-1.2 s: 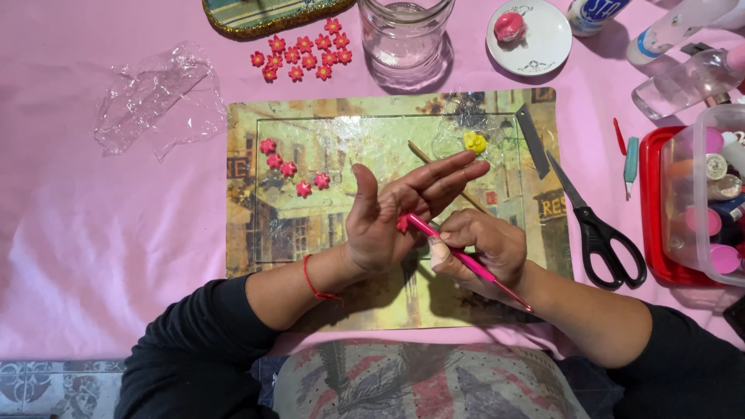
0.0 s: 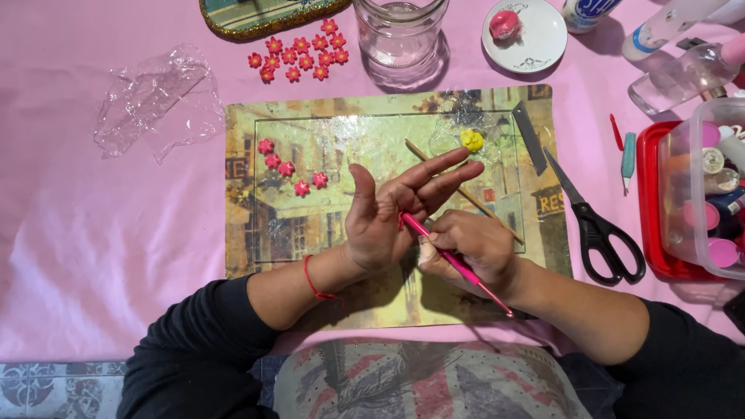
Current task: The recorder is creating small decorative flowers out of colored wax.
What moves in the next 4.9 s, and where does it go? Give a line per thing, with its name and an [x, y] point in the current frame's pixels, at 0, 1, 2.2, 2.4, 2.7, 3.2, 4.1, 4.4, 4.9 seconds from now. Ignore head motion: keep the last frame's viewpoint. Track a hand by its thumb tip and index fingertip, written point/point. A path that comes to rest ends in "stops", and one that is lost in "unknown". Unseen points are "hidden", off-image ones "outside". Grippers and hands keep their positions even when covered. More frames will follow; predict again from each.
pink crochet hook: [456, 263] [458, 267] [449, 278] [475, 271] [465, 270] [447, 281] [446, 281] [504, 262] [548, 165]
left hand: [353, 170]/[462, 154] [350, 147]/[467, 151] [364, 153]/[471, 165] [354, 147]/[465, 158] [358, 148]/[472, 161] [369, 154]/[476, 170] [369, 157]/[479, 176] [358, 152]/[478, 156] [345, 144]/[455, 144]
right hand: [419, 264]/[440, 248] [419, 266]/[437, 251] [410, 274]/[433, 268] [433, 268]/[455, 250] [423, 258]/[444, 254] [413, 267]/[431, 266] [413, 271]/[433, 267] [469, 250]/[487, 237] [512, 162]/[524, 153]

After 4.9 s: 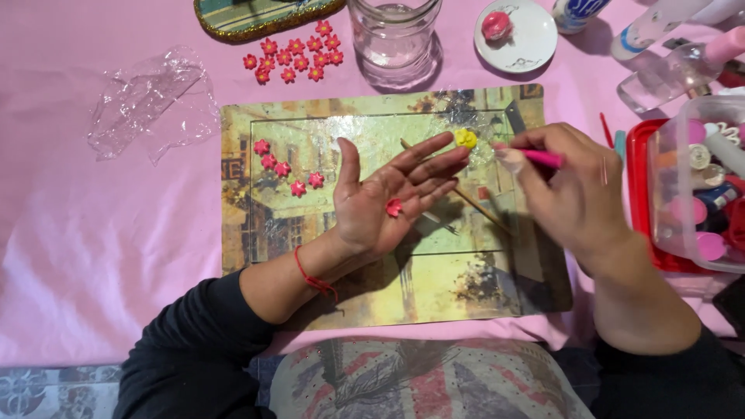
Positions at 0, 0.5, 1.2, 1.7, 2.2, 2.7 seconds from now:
pink crochet hook: [540, 158] [482, 190] [486, 180] stops
long wooden stick: [461, 194] [461, 194] [575, 145] [482, 143] [533, 194] [518, 256]
left hand: [340, 140]/[449, 139] [323, 135]/[437, 128] [337, 144]/[450, 141] [347, 147]/[457, 151] [349, 146]/[459, 150] [354, 149]/[463, 153]
right hand: [505, 156]/[517, 147] [490, 193]/[517, 197] [515, 214]/[514, 171] [472, 203]/[510, 128] [484, 210]/[483, 200] [459, 246]/[458, 234]

